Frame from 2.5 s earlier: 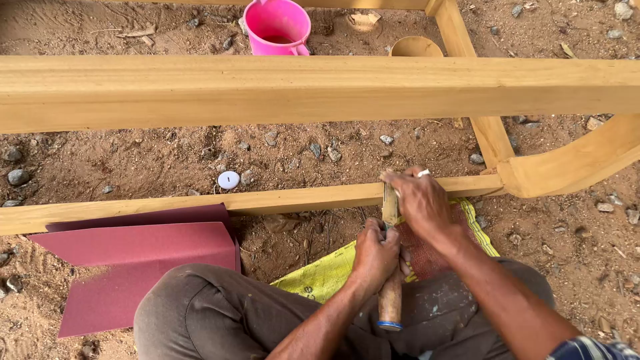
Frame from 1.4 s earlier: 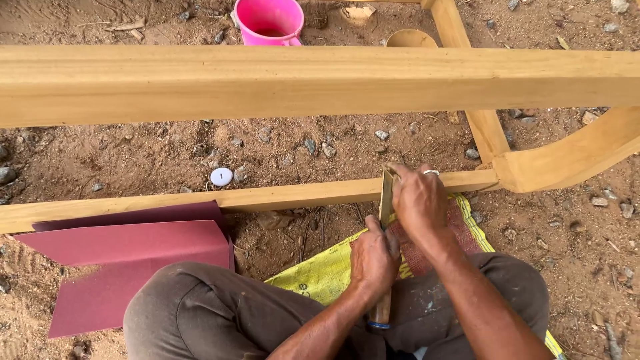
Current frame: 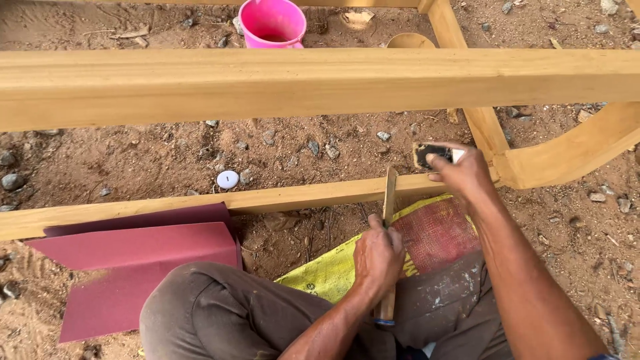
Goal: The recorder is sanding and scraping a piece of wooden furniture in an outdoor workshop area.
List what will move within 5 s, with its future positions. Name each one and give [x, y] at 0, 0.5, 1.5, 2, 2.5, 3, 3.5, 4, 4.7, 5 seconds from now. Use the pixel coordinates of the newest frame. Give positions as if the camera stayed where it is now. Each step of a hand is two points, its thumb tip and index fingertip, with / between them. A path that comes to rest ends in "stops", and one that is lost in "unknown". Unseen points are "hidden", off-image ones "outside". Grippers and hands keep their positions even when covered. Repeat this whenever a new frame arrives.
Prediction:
putty knife with blue-trimmed handle: [387, 243] [391, 244] [389, 205] [386, 189] [386, 187] [385, 184] [383, 188] [388, 198] stops
small flat metal scraper with white end: [437, 155] [413, 180] [437, 154] [415, 184] [412, 173] [412, 173] [406, 169] [413, 180] [407, 161] [405, 141]
left hand: [391, 231]/[385, 229] [394, 225]/[389, 212] [392, 215]/[382, 219] [391, 193]/[381, 196] [389, 193]/[383, 191] [391, 192]/[384, 193] [390, 196]/[379, 193] [395, 211]/[386, 211] [397, 209]/[386, 207] [395, 207]/[390, 211]
right hand: [432, 160]/[435, 145] [409, 189]/[395, 180] [432, 160]/[432, 148] [412, 184]/[398, 173] [408, 180]/[395, 161] [406, 182]/[396, 165] [407, 180]/[389, 163] [409, 189]/[397, 177] [407, 167]/[392, 158] [394, 152]/[392, 146]

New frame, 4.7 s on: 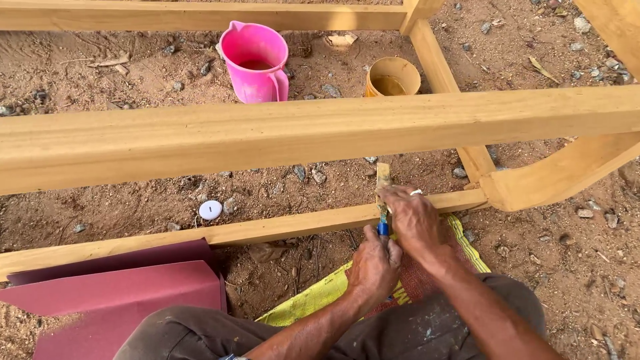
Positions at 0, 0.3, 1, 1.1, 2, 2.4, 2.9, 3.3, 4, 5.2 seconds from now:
putty knife with blue-trimmed handle: [383, 228] [382, 229] [382, 230] [383, 228] [387, 233] [387, 232] [387, 234] [386, 232] [386, 219] [359, 216]
small flat metal scraper with white end: [400, 192] [397, 169] [397, 166] [398, 157] [419, 158] [416, 157] [412, 163] [403, 178] [411, 175] [448, 177]
left hand: [391, 243]/[380, 240] [390, 241]/[384, 243] [389, 243]/[386, 247] [387, 247]/[382, 243] [392, 248]/[380, 249] [391, 246]/[381, 248] [391, 249]/[379, 250] [391, 243]/[376, 240] [387, 229]/[374, 225] [354, 223]/[343, 217]
right hand: [400, 198]/[385, 189] [386, 181]/[384, 174] [393, 175]/[382, 169] [404, 163]/[395, 158] [419, 162]/[425, 143] [417, 160]/[424, 144] [412, 167]/[420, 149] [409, 179]/[414, 160] [414, 181]/[418, 162] [445, 183]/[454, 172]

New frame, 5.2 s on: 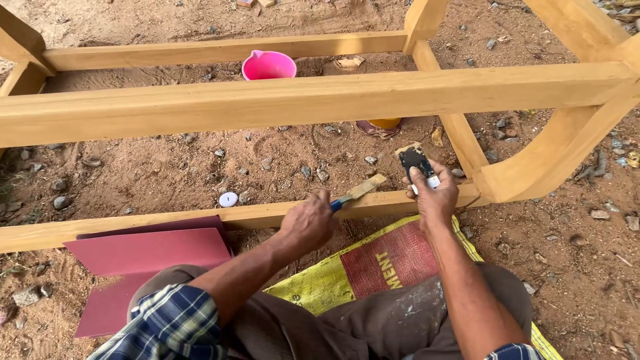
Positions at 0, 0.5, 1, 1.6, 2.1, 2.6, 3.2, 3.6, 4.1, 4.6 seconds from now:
putty knife with blue-trimmed handle: [336, 205] [340, 201] [350, 198] stops
small flat metal scraper with white end: [417, 166] [421, 169] [440, 179] [420, 187] [378, 190] [395, 185] [402, 187] [393, 192] [416, 195] [413, 190]
left hand: [330, 210]/[323, 206] [339, 214]/[324, 203] [354, 205]/[337, 197] [350, 206]/[331, 202] [348, 207]/[333, 198] [348, 204]/[333, 196] [348, 207]/[332, 202] [345, 213]/[332, 199] [336, 209]/[332, 199] [333, 209]/[336, 199]
right hand: [413, 170]/[425, 161] [413, 171]/[431, 156] [434, 180]/[456, 165] [415, 189]/[432, 172] [373, 196]/[389, 178] [388, 192]/[407, 172] [396, 191]/[414, 174] [387, 199]/[402, 178] [412, 195]/[427, 180] [410, 189]/[424, 175]

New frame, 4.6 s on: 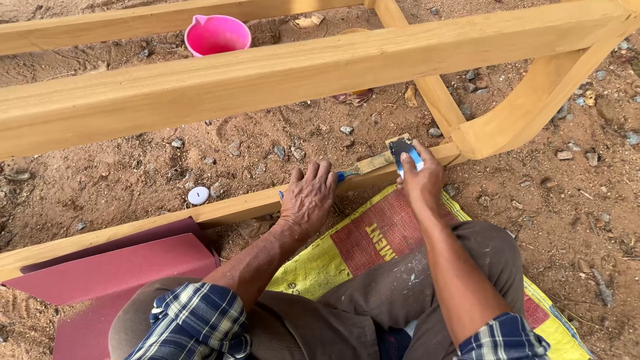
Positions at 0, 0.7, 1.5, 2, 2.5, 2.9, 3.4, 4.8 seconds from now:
small flat metal scraper with white end: [405, 155] [403, 156] [401, 153] [369, 162] [384, 156] [401, 153] [459, 138] [401, 164]
right hand: [402, 155]/[414, 139] [400, 155]/[412, 141] [400, 154]/[411, 138] [368, 167]/[379, 149] [382, 161]/[393, 141] [400, 156]/[411, 139] [450, 145]/[463, 136] [399, 177]/[389, 157]

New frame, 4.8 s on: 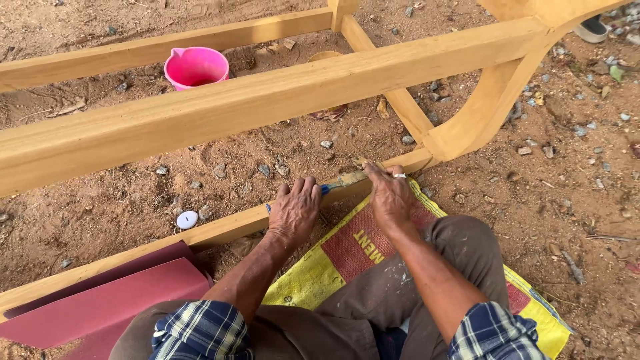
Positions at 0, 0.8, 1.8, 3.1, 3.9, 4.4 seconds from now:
small flat metal scraper with white end: [380, 170] [412, 166] [377, 164] [380, 176] [384, 166] [388, 156]
left hand: [310, 200]/[312, 195] [309, 201]/[311, 194] [312, 194]/[309, 186] [319, 193]/[314, 194] [322, 194]/[315, 192] [324, 194]/[315, 196]
right hand: [379, 182]/[369, 164] [410, 169]/[411, 157] [381, 168]/[366, 154] [376, 184]/[367, 172] [382, 172]/[372, 158] [391, 162]/[385, 153]

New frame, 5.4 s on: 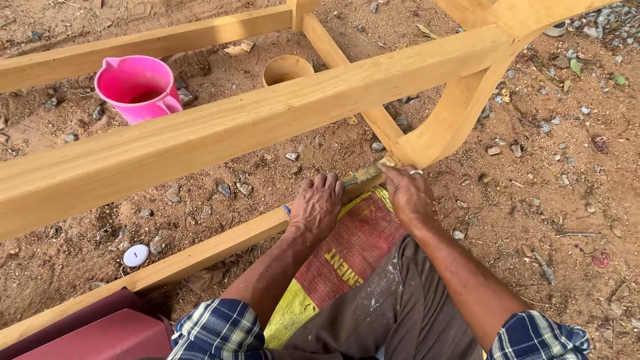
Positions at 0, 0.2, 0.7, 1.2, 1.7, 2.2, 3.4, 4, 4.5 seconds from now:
small flat metal scraper with white end: [400, 168] [398, 165] [403, 158] [406, 157] [400, 162] [389, 148] [403, 154] [402, 170] [401, 155]
right hand: [389, 172]/[384, 168] [387, 167]/[381, 158] [393, 160]/[391, 156] [402, 158]/[398, 151] [397, 174]/[388, 159] [404, 151]/[396, 145] [400, 165]/[394, 156] [390, 182]/[388, 171] [386, 161]/[385, 157]

